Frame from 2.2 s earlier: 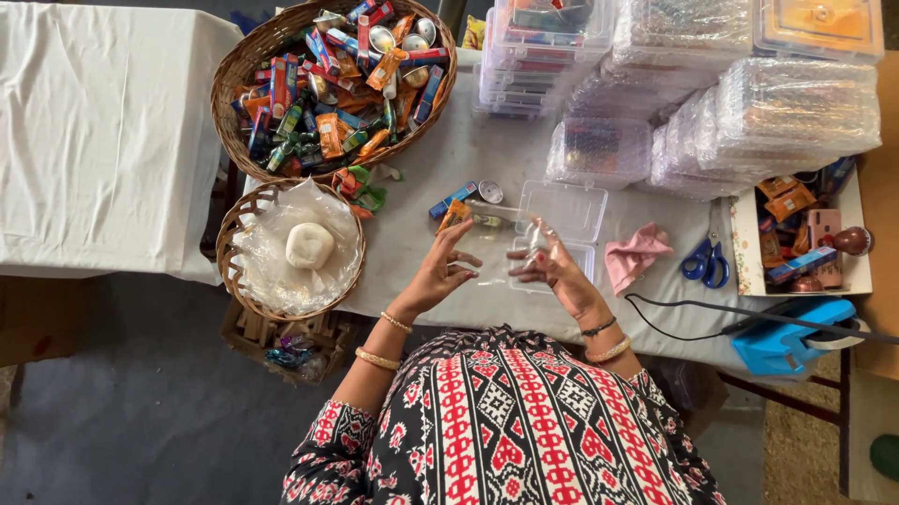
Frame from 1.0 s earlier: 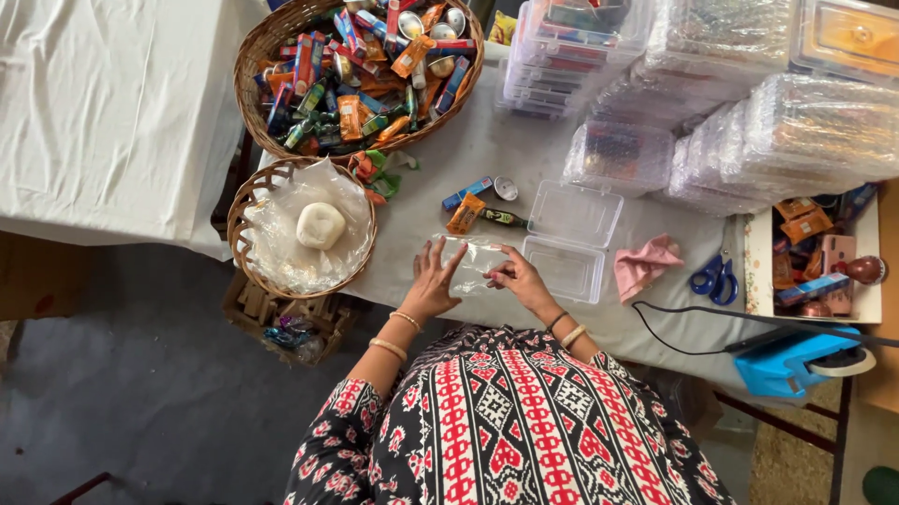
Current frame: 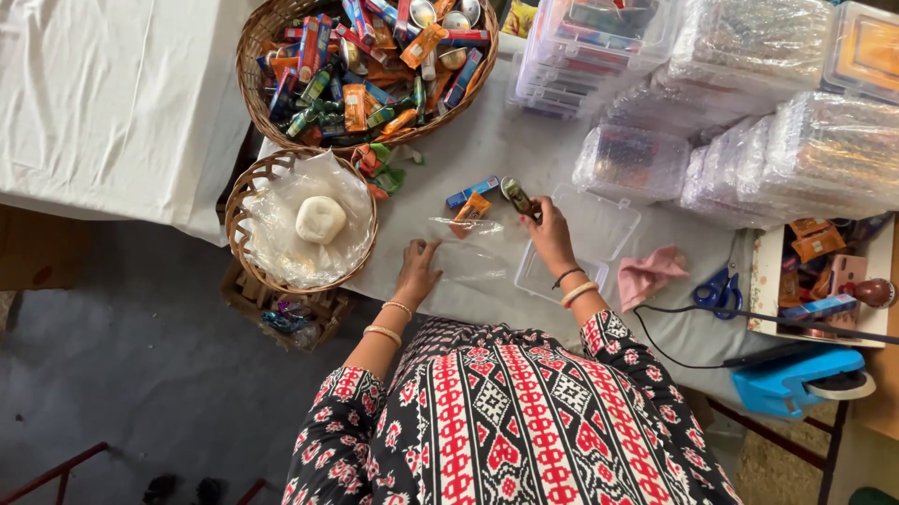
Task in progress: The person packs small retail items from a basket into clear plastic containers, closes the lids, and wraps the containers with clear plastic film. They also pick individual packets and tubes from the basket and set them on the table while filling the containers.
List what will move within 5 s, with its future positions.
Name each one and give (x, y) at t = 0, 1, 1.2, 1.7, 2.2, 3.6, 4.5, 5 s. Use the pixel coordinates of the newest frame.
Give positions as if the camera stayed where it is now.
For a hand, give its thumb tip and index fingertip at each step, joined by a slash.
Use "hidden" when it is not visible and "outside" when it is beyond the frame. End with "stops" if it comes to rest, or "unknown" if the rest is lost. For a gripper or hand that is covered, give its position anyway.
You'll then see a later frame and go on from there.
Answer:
small dark green bottle: (520, 201) (519, 258) (537, 252) (514, 259) (477, 255) stops
blue and red toothpaste box: (472, 192) (472, 192) (472, 192) (472, 192) (472, 192) (475, 194) (508, 235) (557, 250)
left hand: (441, 274)/(441, 240) (444, 273)/(444, 237) (445, 273)/(445, 239) (445, 274)/(444, 239) (444, 271)/(444, 238) (454, 205)/(455, 193) (480, 221)/(485, 225) (449, 243)/(446, 225)
right hand: (520, 216)/(530, 201) (530, 263)/(530, 248) (548, 259)/(551, 244) (527, 264)/(526, 250) (501, 261)/(493, 249) (510, 258)/(511, 242) (531, 242)/(533, 226) (579, 251)/(585, 243)

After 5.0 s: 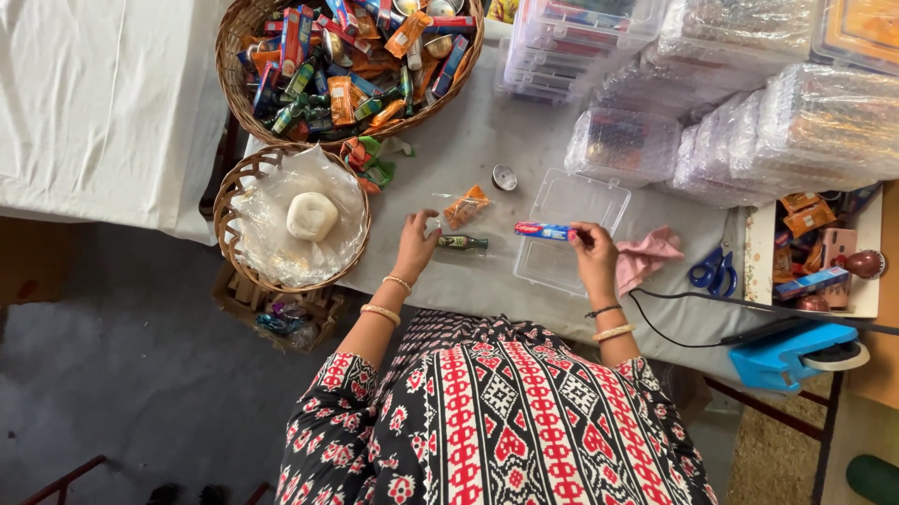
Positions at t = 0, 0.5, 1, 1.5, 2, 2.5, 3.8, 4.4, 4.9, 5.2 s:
blue and red toothpaste box: (546, 231) (466, 231) (455, 233) (468, 232) (468, 232) (468, 232) (456, 231) stops
orange sachet: (465, 208) (465, 208) (465, 208) (476, 197) (488, 183) (532, 228) (460, 216) (452, 213) stops
small round foil-lidded cup: (504, 178) (504, 178) (504, 178) (504, 178) (504, 178) (504, 178) (504, 178) (499, 178) (512, 182) (509, 214)
left hand: (439, 231)/(435, 213) (442, 239)/(439, 216) (438, 241)/(436, 215) (471, 196)/(467, 183) (485, 183)/(484, 176) (466, 226)/(471, 198) (441, 246)/(435, 205) stops
right hand: (569, 233)/(574, 224) (500, 233)/(498, 222) (488, 243)/(482, 224) (518, 235)/(517, 224) (535, 234)/(539, 218) (541, 228)/(548, 212) (504, 209)/(501, 198) (513, 195)/(504, 167) (502, 197)/(515, 170) (501, 223)/(509, 200)

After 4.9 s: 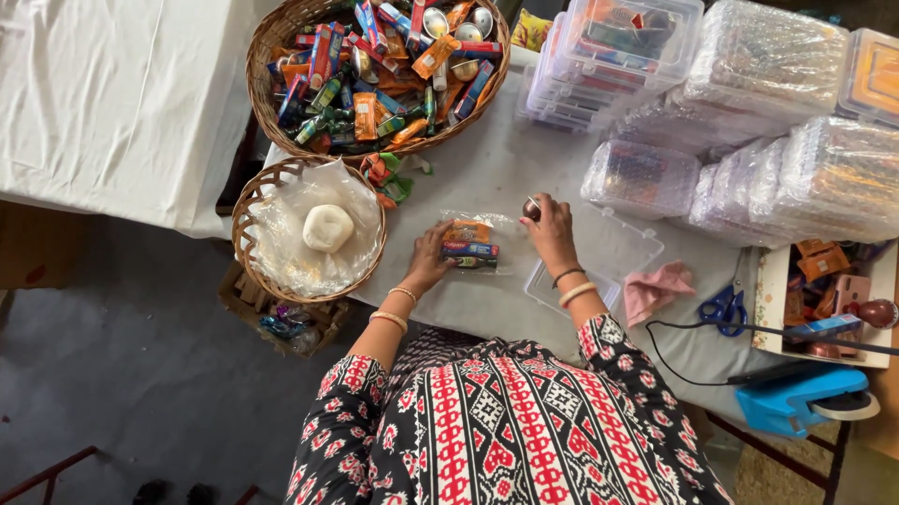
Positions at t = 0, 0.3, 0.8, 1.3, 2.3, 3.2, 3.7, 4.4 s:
clear plastic pouch: (475, 243) (476, 242) (474, 242) (474, 242) (465, 246) (572, 291) (580, 295) (572, 294)
small dark green bottle: (472, 262) (473, 262) (472, 262) (473, 261) (469, 267) (569, 306) (580, 311) hidden
blue and red toothpaste box: (471, 251) (472, 249) (470, 249) (469, 249) (473, 255) (580, 297) (590, 303) (584, 304)
orange sachet: (468, 233) (469, 232) (467, 230) (460, 230) (453, 235) (565, 269) hidden hidden
small round foil-lidded cup: (532, 209) (525, 239) (499, 229) (484, 228) (474, 237) (589, 282) stops
left hand: (455, 265)/(452, 221) (456, 265)/(453, 221) (454, 264)/(450, 219) (453, 265)/(450, 218) (448, 249)/(432, 223) (567, 278)/(571, 247) (558, 299)/(582, 270) (554, 296)/(583, 272)
right hand: (520, 222)/(535, 197) (517, 247)/(526, 225) (509, 236)/(514, 225) (509, 230)/(502, 235) (493, 233)/(501, 230) (609, 292)/(621, 294) (613, 299)/(635, 287) (583, 294)/(597, 277)

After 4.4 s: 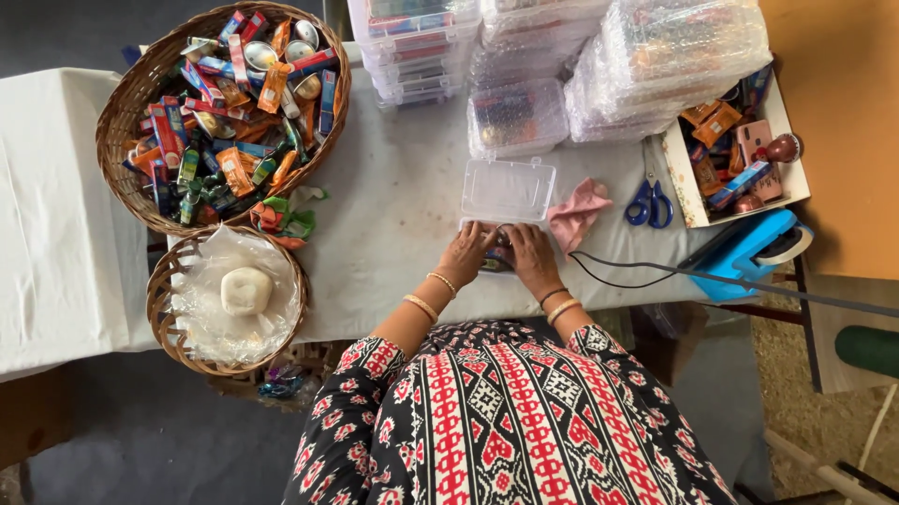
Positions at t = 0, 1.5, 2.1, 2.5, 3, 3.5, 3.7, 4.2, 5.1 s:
small round foil-lidded cup: (500, 237) (514, 234) (514, 237) stops
clear hinged plastic container: (506, 217) (506, 217) (506, 217) (506, 217) (506, 217) (506, 217) (506, 217) (506, 217) (499, 246)
left hand: (480, 260)/(495, 226) (497, 266)/(503, 224) (497, 264)/(503, 227) (498, 269)/(504, 228) (498, 265)/(504, 234) (498, 269)/(507, 227) (498, 267)/(508, 227) (496, 267)/(504, 237) (471, 250)/(476, 223)
right hand: (496, 249)/(502, 228) (531, 256)/(529, 234) (534, 263)/(533, 235) (537, 260)/(536, 232) (535, 260)/(534, 232) (535, 256)/(532, 230) (532, 258)/(540, 230) (531, 260)/(532, 227) (553, 255)/(548, 246)

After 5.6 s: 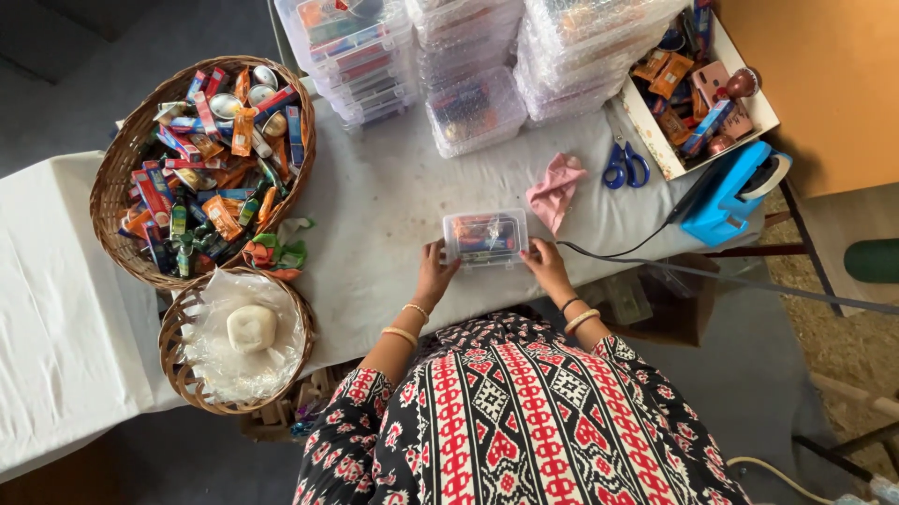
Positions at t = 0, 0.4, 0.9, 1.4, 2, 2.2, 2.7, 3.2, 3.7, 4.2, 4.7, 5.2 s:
blue and red toothpaste box: (486, 244) (485, 230) (411, 179) hidden hidden hidden hidden hidden hidden hidden hidden hidden
orange sachet: (473, 229) (470, 214) (386, 164) hidden hidden hidden hidden hidden hidden hidden hidden hidden
small round foil-lidded cup: (503, 229) (503, 211) hidden hidden hidden hidden hidden hidden hidden hidden hidden hidden
clear hinged plastic container: (486, 237) (487, 222) (408, 166) (344, 8) (349, 4) (338, 5) stops
left hand: (459, 260)/(446, 237) (452, 246)/(444, 226) (368, 210)/(360, 192) (306, 50)/(299, 43) (326, 50)/(287, 26) (387, 54)/(373, 1) (397, 42)/(402, 1) (411, 42)/outside (418, 25)/outside (403, 29)/outside (401, 39)/outside (403, 39)/outside
right hand: (519, 252)/(526, 240) (525, 235)/(533, 222) (527, 269)/(528, 244) (533, 274)/(533, 248) stops

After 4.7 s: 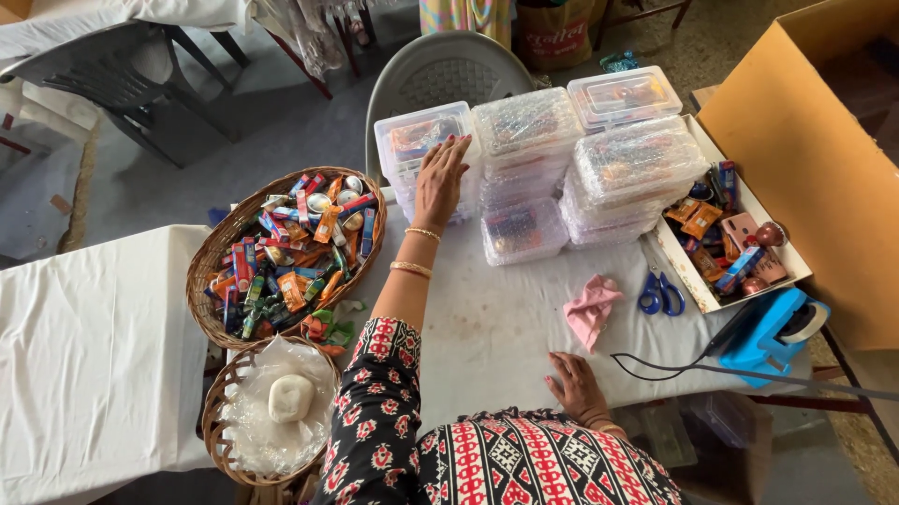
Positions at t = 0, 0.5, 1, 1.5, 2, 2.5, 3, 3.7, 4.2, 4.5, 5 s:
left hand: (465, 164)/(467, 136) (467, 164)/(466, 136) (445, 171)/(451, 135) (412, 172)/(421, 148) (426, 171)/(459, 144) (444, 176)/(453, 144) (444, 167)/(440, 137) (461, 167)/(457, 140) (461, 165)/(457, 143) (460, 163)/(458, 142) (463, 198)/(455, 163)

